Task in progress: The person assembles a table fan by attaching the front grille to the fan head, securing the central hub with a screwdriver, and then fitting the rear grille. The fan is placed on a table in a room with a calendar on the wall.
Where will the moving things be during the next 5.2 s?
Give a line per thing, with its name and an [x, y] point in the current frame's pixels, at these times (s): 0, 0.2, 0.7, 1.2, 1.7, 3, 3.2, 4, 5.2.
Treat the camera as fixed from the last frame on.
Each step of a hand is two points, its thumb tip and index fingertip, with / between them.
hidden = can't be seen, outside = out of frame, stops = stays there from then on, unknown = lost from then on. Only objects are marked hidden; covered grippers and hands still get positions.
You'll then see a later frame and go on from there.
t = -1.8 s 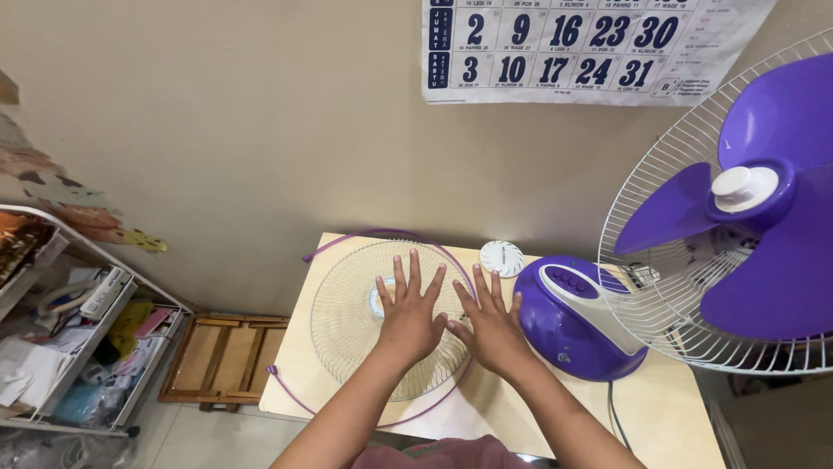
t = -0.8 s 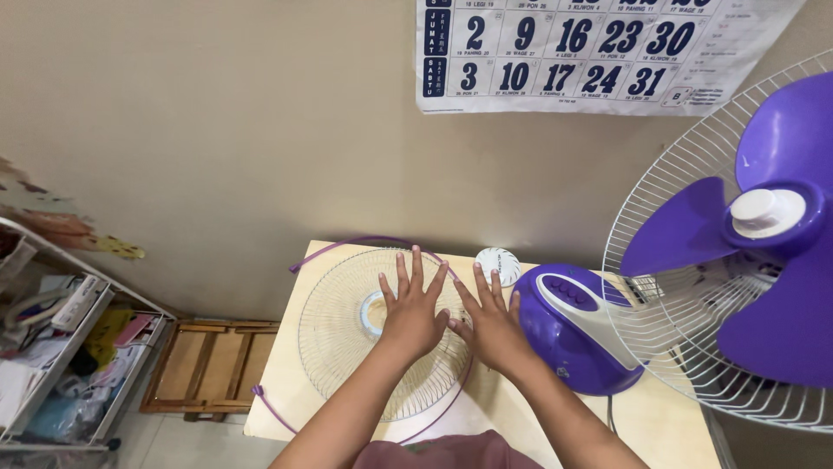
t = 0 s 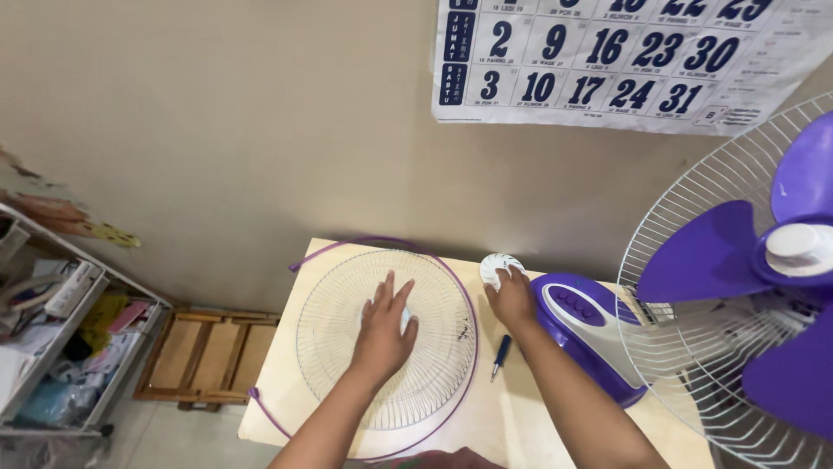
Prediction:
white wire front fan grille: [387, 334] [387, 334] [387, 334] [387, 334] [387, 334] [382, 333] [381, 336] [377, 330] [372, 346]
round white grille center cap: [500, 270] [495, 269] [493, 273] [448, 293] [372, 321] [378, 319] [378, 319] [348, 307] [365, 350]
left hand: [414, 321]/[409, 283] [397, 324]/[392, 285] [381, 331]/[372, 293] [384, 355]/[379, 325] [345, 363]/[325, 338] [341, 331]/[307, 318] [340, 333]/[307, 319] [330, 344]/[329, 316] [292, 379]/[341, 365]
right hand: [486, 287]/[498, 269] [478, 286]/[501, 264] [476, 290]/[502, 266] [466, 289]/[450, 285] [363, 357]/[372, 313] [441, 336]/[461, 331] [443, 334]/[459, 324] [451, 313]/[450, 291] [333, 414]/[334, 401]

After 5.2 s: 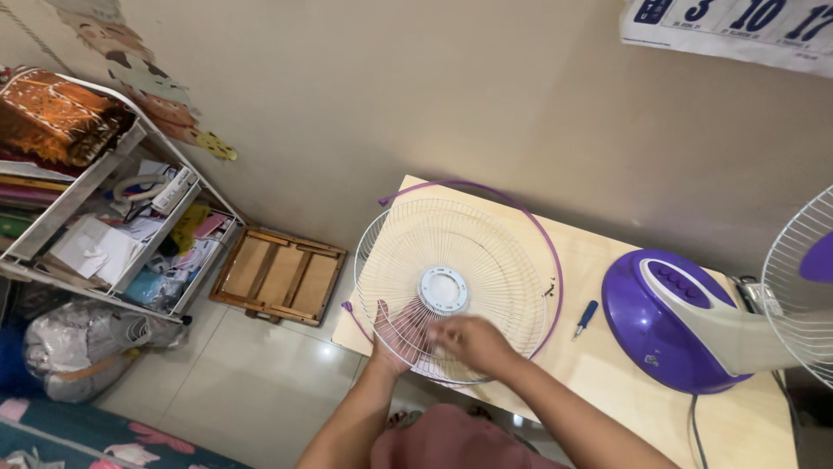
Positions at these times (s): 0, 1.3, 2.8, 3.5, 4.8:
white wire front fan grille: [449, 287] [484, 244] [483, 237] [481, 237] [552, 246]
round white grille center cap: [444, 289] hidden [467, 231] [460, 228] [488, 242]
left hand: [381, 300]/[424, 298] [448, 237]/[460, 230] [446, 224]/[477, 211] [438, 217]/[478, 219] [499, 257]/[472, 220]
right hand: [431, 339]/[428, 328] [462, 256]/[465, 230] [449, 258]/[490, 201] [456, 250]/[463, 237] [519, 234]/[494, 223]

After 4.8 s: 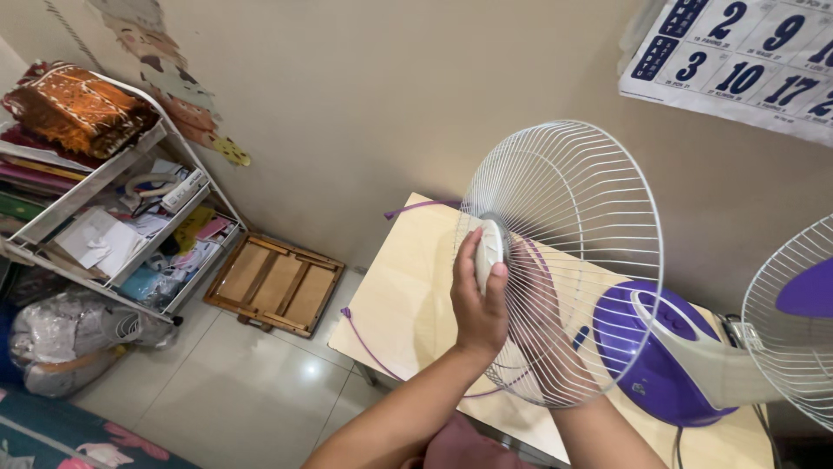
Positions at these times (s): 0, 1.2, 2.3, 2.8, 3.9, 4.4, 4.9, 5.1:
white wire front fan grille: [549, 261] [550, 261] [519, 261] [550, 263] [528, 274] [457, 290] [445, 302] [446, 302]
round white grille center cap: [489, 257] [489, 251] hidden [496, 248] [484, 249] [447, 284] [440, 302] [442, 301]
left hand: [500, 265]/[476, 231] [480, 252]/[477, 227] [463, 249]/[477, 227] [496, 261]/[490, 230] [476, 268]/[478, 240] [412, 288]/[439, 277] [396, 307]/[426, 298] [393, 305]/[423, 300]
right hand: [519, 250]/[496, 238] [513, 241]/[494, 235] [488, 268]/[487, 231] [516, 263]/[496, 242] [485, 272]/[484, 242] [429, 301]/[447, 279] [425, 314]/[430, 306] [428, 315]/[433, 303]

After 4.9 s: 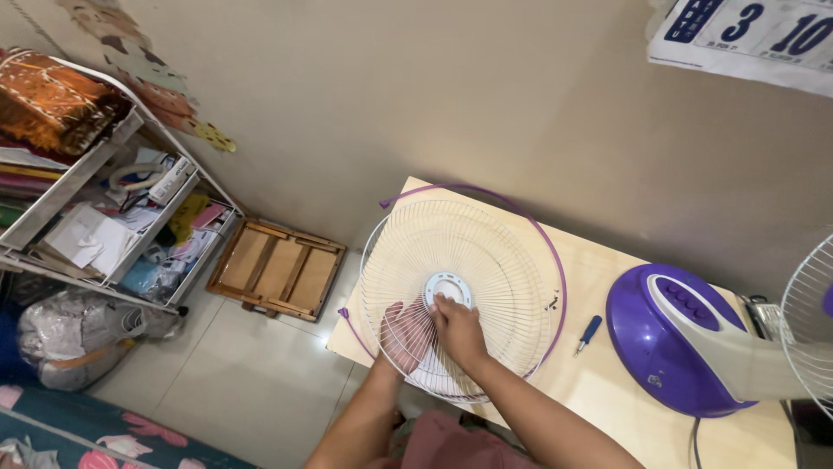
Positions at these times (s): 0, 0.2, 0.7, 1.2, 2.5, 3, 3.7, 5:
white wire front fan grille: [452, 294] [452, 294] [453, 299] [452, 292] [444, 299] [445, 286] [456, 266] [455, 255]
round white grille center cap: [446, 294] [449, 293] [449, 296] [444, 293] [439, 296] [441, 281] [452, 263] [446, 253]
left hand: [401, 301]/[432, 291] [397, 299]/[429, 292] [384, 297]/[421, 296] [393, 293]/[428, 291] [401, 298]/[432, 289] [419, 282]/[443, 269] [417, 261]/[450, 245] [403, 246]/[452, 226]
right hand: [432, 308]/[436, 298] [434, 310]/[439, 296] [432, 314]/[439, 296] [430, 316]/[439, 286] [430, 315]/[429, 282] [431, 308]/[442, 265] [431, 294]/[438, 247] [432, 275]/[445, 269]

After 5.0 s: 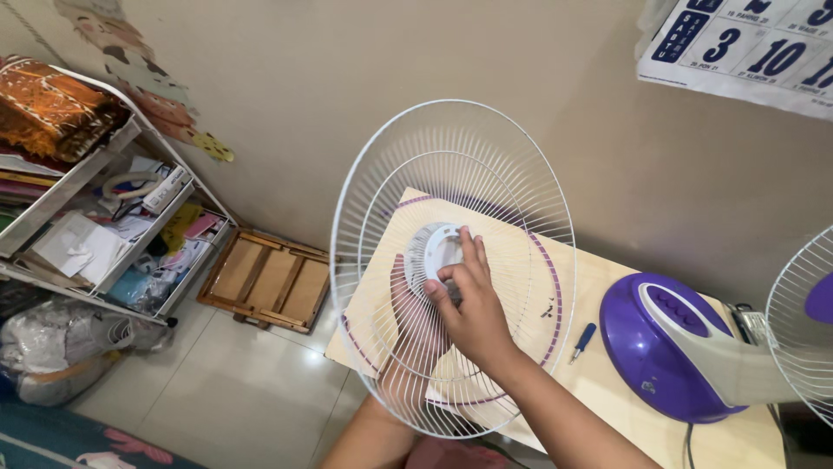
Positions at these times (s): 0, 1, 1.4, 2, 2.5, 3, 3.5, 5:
white wire front fan grille: [450, 266] [444, 265] [442, 263] [436, 266] [445, 281] [448, 282] [443, 284] [445, 277]
left hand: [398, 257]/[447, 236] [406, 257]/[446, 232] [405, 257]/[444, 234] [412, 258]/[438, 238] [409, 269]/[440, 252] [414, 268]/[445, 252] [417, 270]/[446, 256] [417, 263]/[448, 248]
right hand: [428, 286]/[441, 279] [418, 289]/[436, 280] [417, 286]/[439, 279] [408, 300]/[451, 230] [417, 308]/[446, 250] [423, 308]/[459, 249] [421, 308]/[459, 250] [427, 306]/[478, 256]

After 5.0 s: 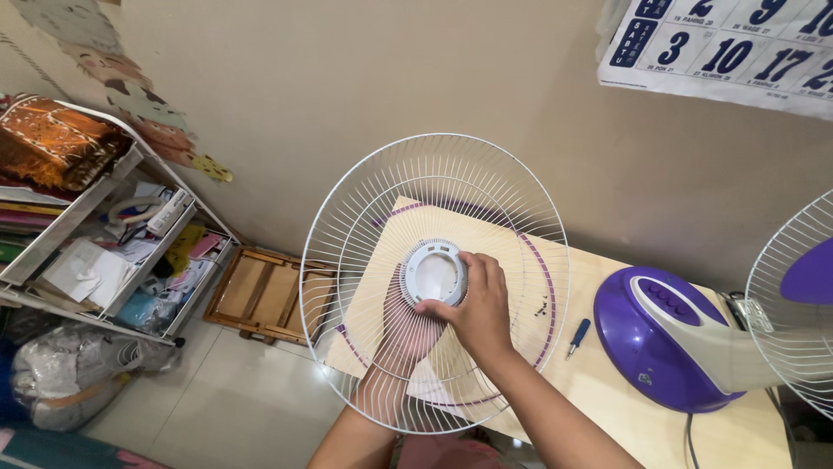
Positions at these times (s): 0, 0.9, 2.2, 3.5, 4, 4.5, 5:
white wire front fan grille: [435, 280] [439, 280] [442, 309] [415, 300] [433, 303] [453, 300] [439, 315]
round white grille center cap: [433, 276] [438, 277] [440, 302] [417, 295] [431, 298] [445, 295] [431, 313]
small dark screw: hidden hidden hidden hidden [612, 242] [427, 283] [426, 321]
left hand: [406, 268]/[436, 252] [408, 267]/[436, 250] [414, 294]/[442, 279] [389, 293]/[426, 275] [400, 294]/[437, 275] [422, 287]/[451, 274] [413, 302]/[430, 297]
right hand: [418, 309]/[465, 257] [440, 317]/[464, 255] [443, 343]/[465, 280] [548, 305]/[552, 308] [611, 242]/[612, 243] [431, 288]/[428, 277] [429, 322]/[429, 317]

